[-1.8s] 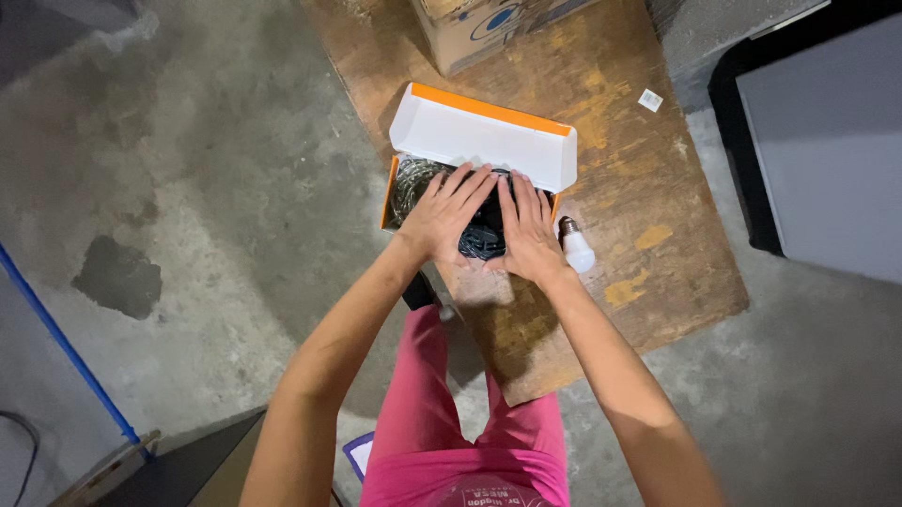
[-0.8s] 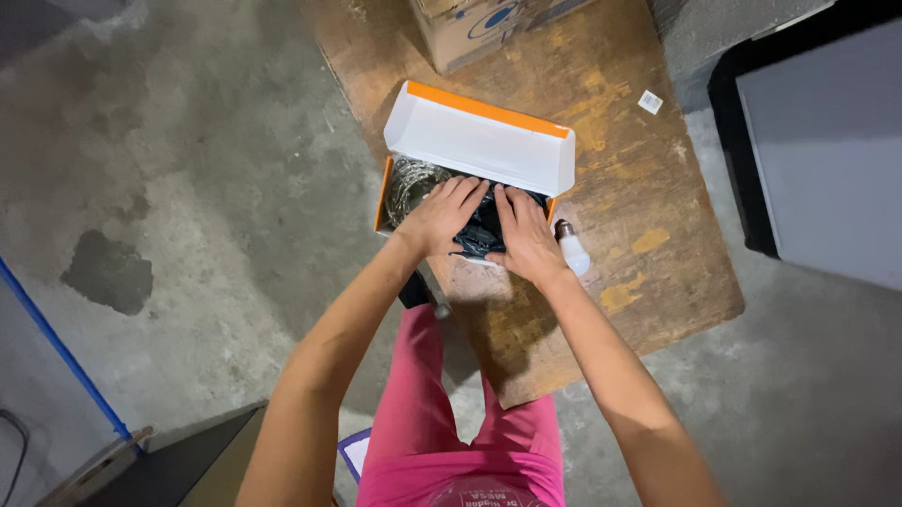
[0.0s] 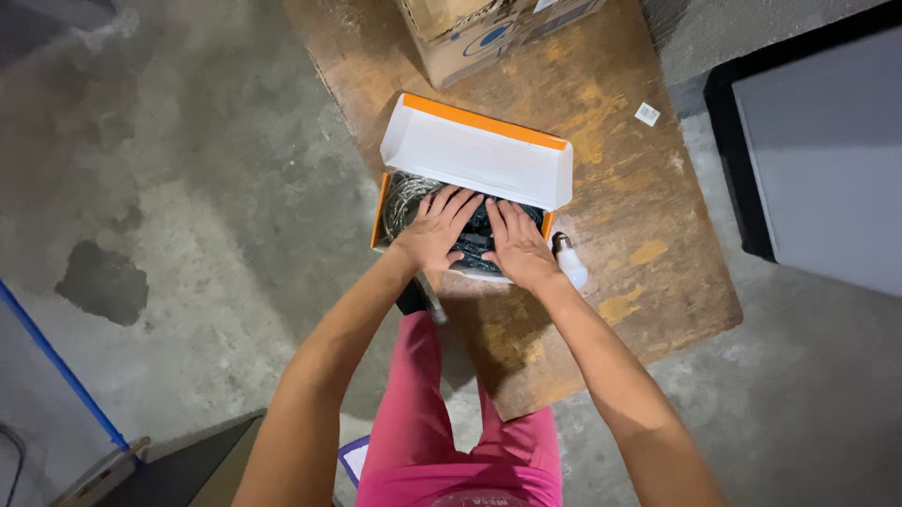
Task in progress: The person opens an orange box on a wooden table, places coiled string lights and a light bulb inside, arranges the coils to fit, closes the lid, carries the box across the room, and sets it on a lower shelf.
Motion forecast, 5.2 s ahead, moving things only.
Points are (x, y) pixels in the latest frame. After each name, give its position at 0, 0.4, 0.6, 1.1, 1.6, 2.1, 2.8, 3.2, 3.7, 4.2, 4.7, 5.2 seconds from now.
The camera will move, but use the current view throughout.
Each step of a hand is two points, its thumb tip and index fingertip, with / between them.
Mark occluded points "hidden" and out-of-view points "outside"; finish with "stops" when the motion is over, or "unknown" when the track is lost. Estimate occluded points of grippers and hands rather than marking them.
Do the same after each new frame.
dark green string light coil: (479, 235) (479, 236) (483, 233) (486, 226) (485, 226) (486, 228) (503, 227) (500, 230) (496, 228) (488, 226) stops
clear string light coil: (406, 203) (406, 203) (406, 203) (406, 203) (406, 203) (406, 203) (424, 191) (426, 191) (424, 193) stops
left hand: (458, 260)/(477, 197) (460, 260)/(476, 197) (459, 256)/(478, 196) (469, 263)/(475, 192) (471, 262)/(481, 196) (465, 266)/(484, 196) (454, 259)/(450, 186) (452, 259)/(447, 185) (450, 255)/(450, 184) (486, 253)/(483, 199) stops
right hand: (485, 257)/(493, 200) (482, 257)/(491, 201) (484, 256)/(494, 205) (478, 264)/(507, 206) (475, 264)/(507, 201) (479, 266)/(506, 196) (461, 253)/(459, 191) (455, 254)/(466, 200) (459, 254)/(475, 201) (476, 263)/(497, 211) stops

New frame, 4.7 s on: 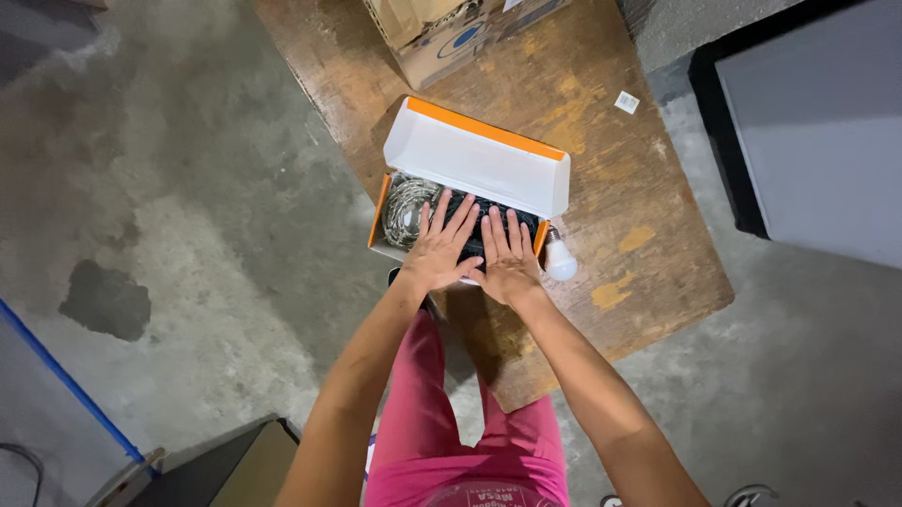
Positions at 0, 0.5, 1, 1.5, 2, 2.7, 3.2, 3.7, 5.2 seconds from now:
dark green string light coil: (482, 230) (479, 228) (481, 235) (509, 241) stops
white light bulb: (560, 256) (560, 256) (560, 256) (560, 256) (560, 256) (560, 256) (593, 266) (594, 281) (453, 222)
left hand: (478, 263)/(474, 206) (480, 265)/(475, 208) (486, 280)/(474, 228) (532, 320)/(531, 285) (600, 344)/(607, 314) (612, 334)/(592, 282) (616, 326)/(596, 276) (611, 348)/(597, 296) (441, 253)/(432, 223)
right hand: (468, 269)/(487, 217) (467, 272)/(485, 217) (479, 290)/(500, 239) (541, 310)/(569, 271) (599, 315)/(622, 279) (600, 309)/(628, 271) (605, 307)/(619, 275) (604, 326)/(623, 294) (450, 259)/(460, 226)

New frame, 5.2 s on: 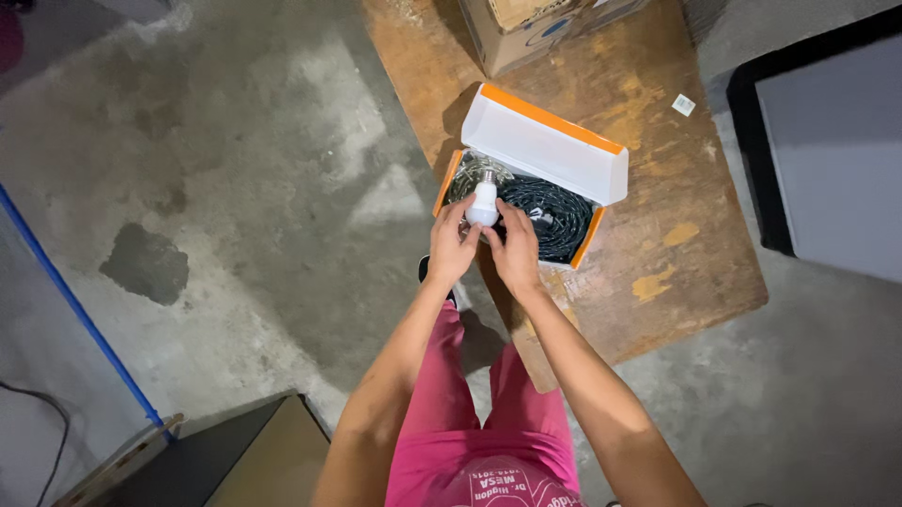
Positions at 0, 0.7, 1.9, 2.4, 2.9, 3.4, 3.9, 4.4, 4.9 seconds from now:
orange shoe box: (530, 177) (530, 177) (530, 177) (530, 177) (530, 177) (530, 177) (530, 177) (511, 177) (516, 178)
white light bulb: (483, 201) (481, 199) (478, 206) (475, 211) (475, 203) (471, 196) (459, 201) (462, 211) (462, 211)
left hand: (477, 225)/(472, 195) (471, 218)/(471, 188) (467, 223)/(485, 184) (469, 225)/(490, 187) (470, 225)/(489, 187) (468, 223)/(488, 186) (461, 215)/(469, 181) (457, 210)/(453, 175) (469, 217)/(456, 181)
right hand: (486, 231)/(499, 200) (482, 223)/(495, 197) (486, 226)/(490, 192) (488, 227)/(489, 198) (486, 229)/(486, 202) (486, 228)/(488, 199) (498, 229)/(506, 200) (560, 232)/(593, 204) (580, 242)/(597, 219)

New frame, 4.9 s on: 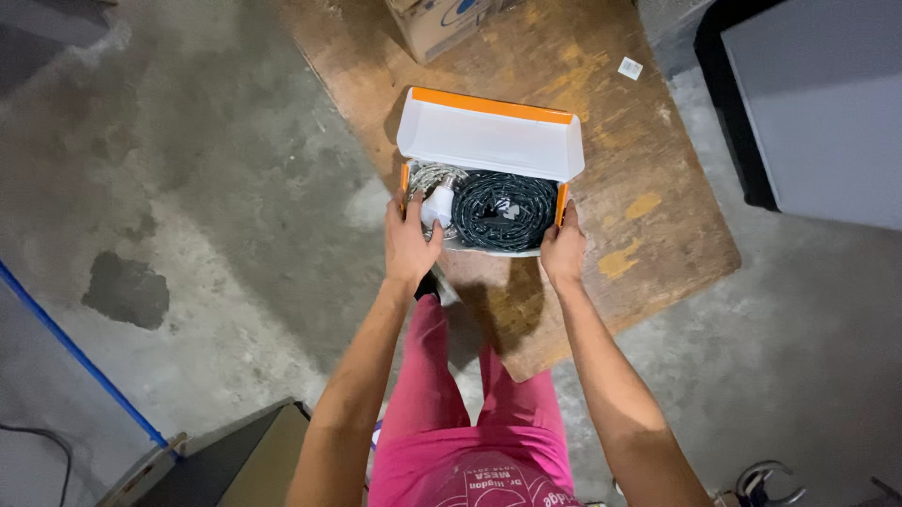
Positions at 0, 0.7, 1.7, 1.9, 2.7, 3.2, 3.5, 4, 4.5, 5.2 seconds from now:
orange shoe box: (488, 173) (518, 182) (540, 201) (540, 205) (540, 219) (532, 250) (527, 250) (528, 260) (524, 255) (519, 251)
left hand: (436, 223)/(418, 188) (449, 233)/(429, 197) (400, 176)/(429, 177) (395, 184)/(432, 179) (401, 181)/(428, 172) (434, 209)/(432, 195) (437, 237)/(434, 206) (445, 255)/(432, 233) (448, 259)/(416, 252) (457, 259)/(464, 263)
right hand: (557, 231)/(573, 205) (588, 234)/(595, 203) (642, 190)/(619, 178) (663, 196)/(628, 184) (670, 191)/(631, 182) (626, 216)/(617, 206) (599, 243)/(600, 221) (597, 265)/(600, 243) (586, 270)/(589, 266) (583, 270)/(569, 265)

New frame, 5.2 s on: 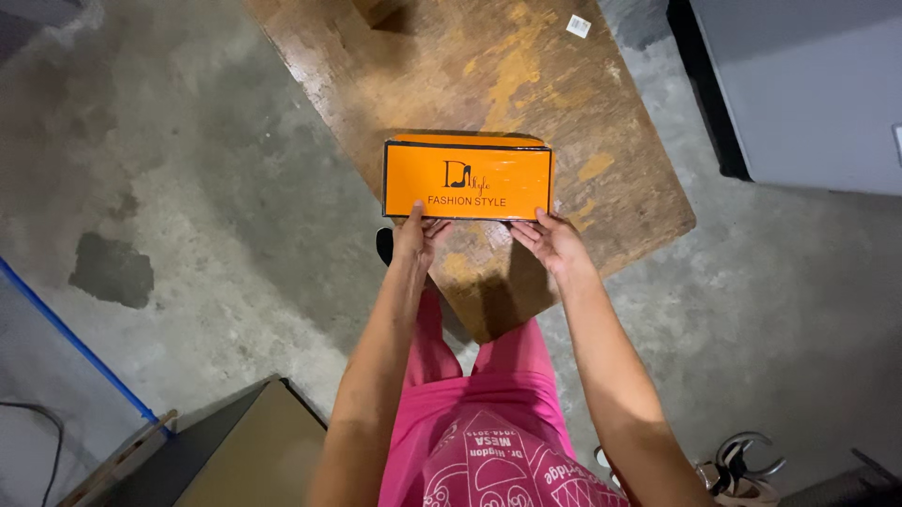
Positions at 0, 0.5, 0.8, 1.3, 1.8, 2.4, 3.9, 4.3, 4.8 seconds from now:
orange shoe box: (468, 179) (470, 171) (473, 168) (472, 171) (476, 175) (479, 179) (526, 284) (522, 302) (561, 357)
left hand: (418, 199)/(427, 205) (433, 191)/(451, 199) (438, 192)/(454, 199) (439, 198)/(429, 202) (449, 200)/(377, 178) (440, 193)/(415, 170) (368, 310)/(358, 254) (375, 343)/(275, 281) (373, 380)/(320, 278)
right hand: (540, 210)/(529, 207) (540, 202)/(526, 201) (541, 201)/(528, 199) (539, 204)/(547, 200) (539, 186)/(565, 174) (540, 178)/(556, 167) (713, 343)/(721, 242) (756, 395)/(739, 273) outside

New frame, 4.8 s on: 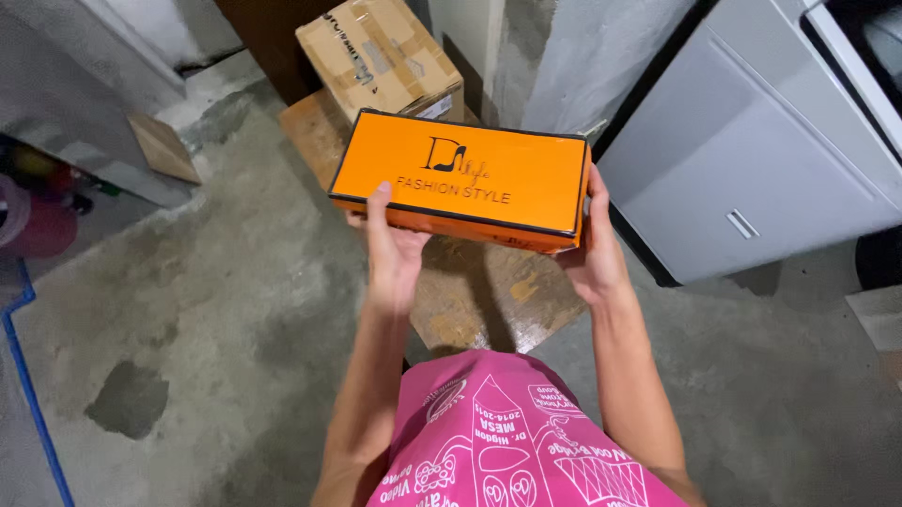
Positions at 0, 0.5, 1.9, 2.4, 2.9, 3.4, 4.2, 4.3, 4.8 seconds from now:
orange shoe box: (462, 180) (477, 188) (451, 180) (452, 164) (449, 152) (466, 136) (458, 128) (454, 129) (445, 133)
left hand: (387, 192)/(364, 183) (371, 171)/(404, 171) (401, 173)/(421, 155) (420, 198)/(435, 172) (420, 193)/(400, 141) (437, 203)/(410, 150) (423, 201)/(402, 153) (419, 204)/(400, 153) (418, 223)/(402, 168)
right hand: (605, 193)/(583, 163) (569, 277)/(615, 156) (506, 277)/(536, 189) (480, 265)/(526, 187) (478, 249)/(521, 186) (485, 235)/(536, 181) (468, 248)/(537, 171) (461, 253)/(533, 174) (496, 231)/(519, 192)

